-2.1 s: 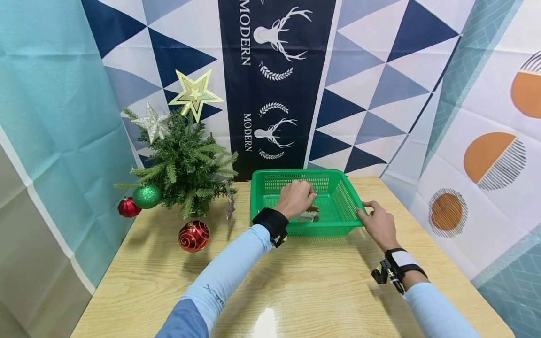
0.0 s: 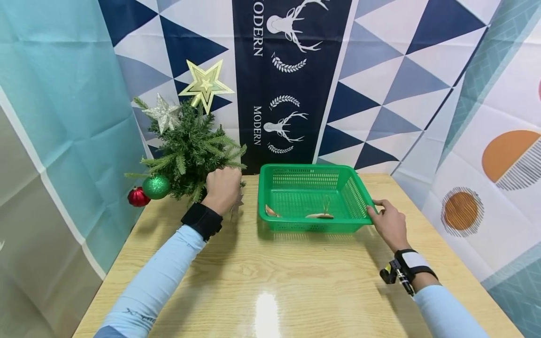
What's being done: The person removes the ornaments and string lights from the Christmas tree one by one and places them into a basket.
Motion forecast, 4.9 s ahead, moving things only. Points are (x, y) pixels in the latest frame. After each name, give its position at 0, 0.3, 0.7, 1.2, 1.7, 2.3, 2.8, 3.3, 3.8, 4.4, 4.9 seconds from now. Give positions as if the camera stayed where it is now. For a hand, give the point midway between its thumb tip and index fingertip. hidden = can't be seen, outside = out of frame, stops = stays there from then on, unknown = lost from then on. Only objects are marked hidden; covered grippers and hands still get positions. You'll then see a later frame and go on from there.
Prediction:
pink glitter star ornament: (239, 198) (239, 195) (243, 196) (254, 195) (259, 191) (268, 192) (274, 191) (281, 190) (287, 191) (293, 191) (295, 193)
left hand: (244, 178) (242, 174) (252, 170) (262, 167) (268, 163) (277, 164) (282, 165) (289, 165) (296, 165) (302, 166) (305, 169)

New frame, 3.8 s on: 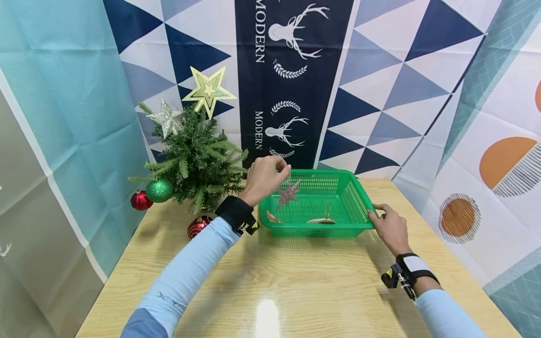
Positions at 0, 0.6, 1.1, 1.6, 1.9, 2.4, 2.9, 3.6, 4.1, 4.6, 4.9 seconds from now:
pink glitter star ornament: (288, 194) (293, 195) (296, 196) (297, 199) (299, 204) (299, 209) (297, 214) (295, 215) (294, 221) stops
left hand: (297, 169) (303, 170) (305, 173) (307, 179) (308, 181) (308, 188) (307, 191) (305, 196) (275, 191) (214, 207) (207, 212)

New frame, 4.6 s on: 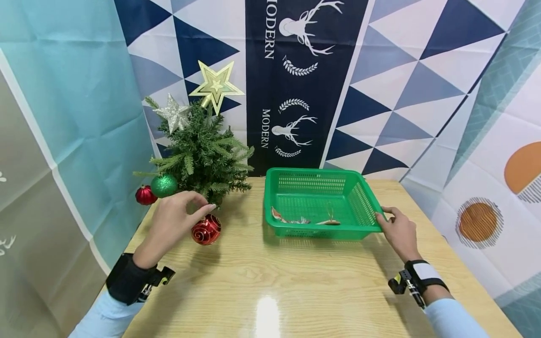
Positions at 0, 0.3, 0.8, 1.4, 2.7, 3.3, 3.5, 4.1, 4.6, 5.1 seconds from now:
red bauble with gold swirls: (206, 230) (206, 230) (206, 230) (205, 227) (200, 219) (205, 230) (212, 227) (242, 223) (267, 216) (277, 211)
left hand: (219, 206) (212, 210) (212, 213) (208, 210) (204, 197) (210, 202) (216, 204) (250, 197) (278, 189) (289, 186)

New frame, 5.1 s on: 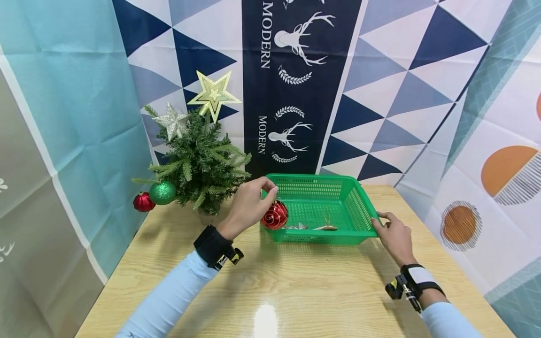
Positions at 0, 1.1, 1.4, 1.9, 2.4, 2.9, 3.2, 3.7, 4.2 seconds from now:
red bauble with gold swirls: (274, 215) (279, 209) (278, 207) (281, 205) (285, 205) (290, 207) (292, 209) (293, 217) (292, 217)
left hand: (285, 190) (290, 184) (290, 182) (293, 181) (297, 181) (301, 185) (303, 188) (303, 197) (300, 203)

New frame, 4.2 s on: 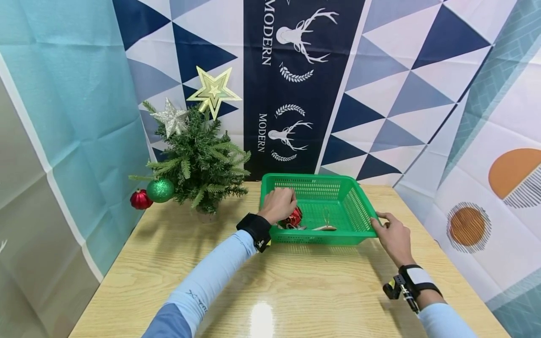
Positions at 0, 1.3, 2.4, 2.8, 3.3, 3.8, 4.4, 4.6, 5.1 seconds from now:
green glitter bauble: (161, 190) (161, 190) (160, 186) (158, 179) (161, 186) (186, 191) (219, 194) (229, 196) (251, 201)
left hand: (299, 203) (155, 159) (161, 169) (152, 157) (163, 156) (191, 160) (226, 165) (238, 169) (262, 176)

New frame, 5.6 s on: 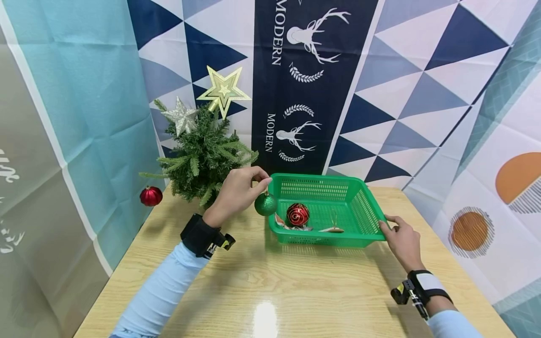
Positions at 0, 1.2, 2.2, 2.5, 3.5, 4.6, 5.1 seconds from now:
green glitter bauble: (265, 204) (281, 208) (291, 212) (294, 212) (306, 219) (314, 224) (315, 215)
left hand: (279, 181) (296, 188) (305, 191) (308, 193) (321, 202) (328, 212) (319, 214)

